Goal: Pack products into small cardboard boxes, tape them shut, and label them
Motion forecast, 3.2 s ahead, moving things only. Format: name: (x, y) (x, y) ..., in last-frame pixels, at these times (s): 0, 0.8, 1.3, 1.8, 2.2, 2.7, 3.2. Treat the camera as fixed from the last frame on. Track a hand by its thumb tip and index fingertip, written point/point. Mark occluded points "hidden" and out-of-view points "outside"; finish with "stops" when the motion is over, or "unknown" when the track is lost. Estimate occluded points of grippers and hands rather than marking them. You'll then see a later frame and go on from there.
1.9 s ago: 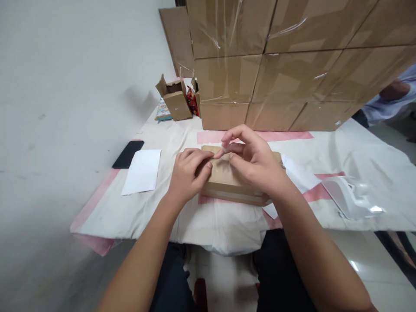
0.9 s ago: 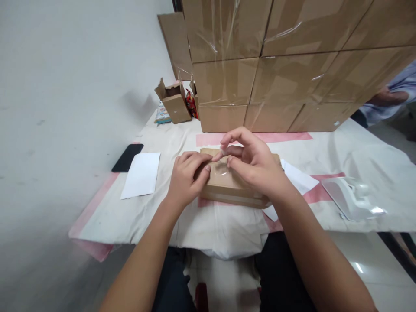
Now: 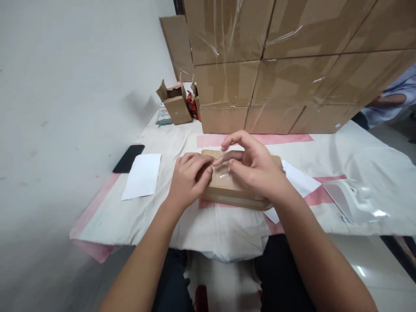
strip of clear tape: (223, 172) (226, 172) (225, 170) (229, 166) (230, 171) stops
left hand: (210, 167)/(214, 163) (218, 181)/(223, 178) (224, 188)/(224, 187) (226, 190)/(224, 188) (228, 195)/(225, 192) stops
right hand: (230, 165)/(226, 148) (230, 165)/(224, 149) (233, 154)/(227, 145) (237, 151)/(237, 138) (238, 151)/(228, 138) (231, 157)/(223, 142) (231, 155)/(230, 161)

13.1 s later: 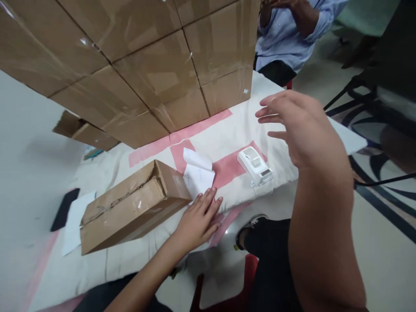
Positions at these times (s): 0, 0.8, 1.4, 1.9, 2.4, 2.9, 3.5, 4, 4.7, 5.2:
white printed label sheet: (198, 173) (213, 165) (209, 140) (208, 139) (213, 140) stops
strip of clear tape: hidden hidden hidden hidden hidden hidden hidden hidden (274, 169) (277, 183)
left hand: (217, 222)/(222, 199) (198, 162)/(196, 166) (223, 141)/(213, 134) (219, 127)/(208, 126) (219, 124)/(211, 125) (220, 118)/(217, 113) (254, 150)/(258, 151) (252, 148)/(255, 149) (246, 137)/(254, 150) (245, 137)/(251, 150)
right hand: (266, 99)/(260, 110) (368, 86)/(388, 70) (356, 89)/(381, 77) unknown

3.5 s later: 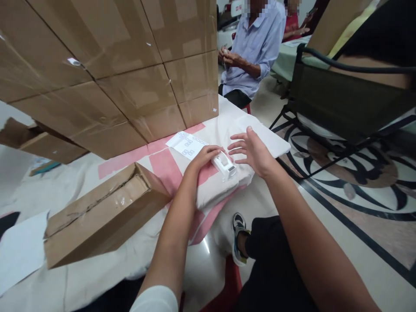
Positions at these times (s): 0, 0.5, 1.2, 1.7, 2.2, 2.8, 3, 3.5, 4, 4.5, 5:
strip of clear tape: hidden hidden (234, 161) (235, 169) (242, 171) (241, 169) (241, 170) (241, 171) (242, 176) stops
left hand: (222, 152)/(226, 153) (221, 151)/(224, 152) (216, 142)/(223, 153) (215, 142)/(221, 153) (215, 142)/(221, 153) (216, 142)/(220, 154) stops
right hand: (249, 121)/(233, 139) (243, 124)/(225, 139) (253, 128)/(232, 140) (256, 136)/(238, 151) (256, 155)/(242, 168) (243, 168)/(237, 174) (240, 170)/(236, 177) (240, 172)/(241, 183) (239, 179)/(243, 188) (237, 180)/(241, 189) (236, 181)/(237, 182)

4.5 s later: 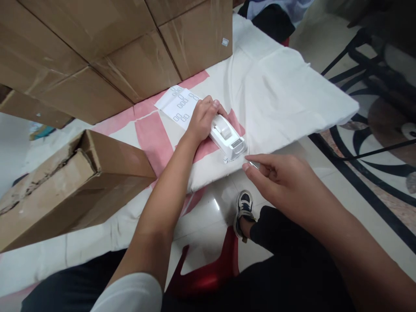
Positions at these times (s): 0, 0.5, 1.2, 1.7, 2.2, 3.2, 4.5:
strip of clear tape: (252, 162) (251, 161) (246, 157) (246, 157) (252, 155) (248, 154) (253, 155)
right hand: (241, 167)/(247, 180) (241, 167)/(242, 166) (241, 174)/(235, 150) (240, 171)/(234, 149) (243, 170)/(239, 149) (245, 160)/(236, 146) (243, 157)/(248, 166)

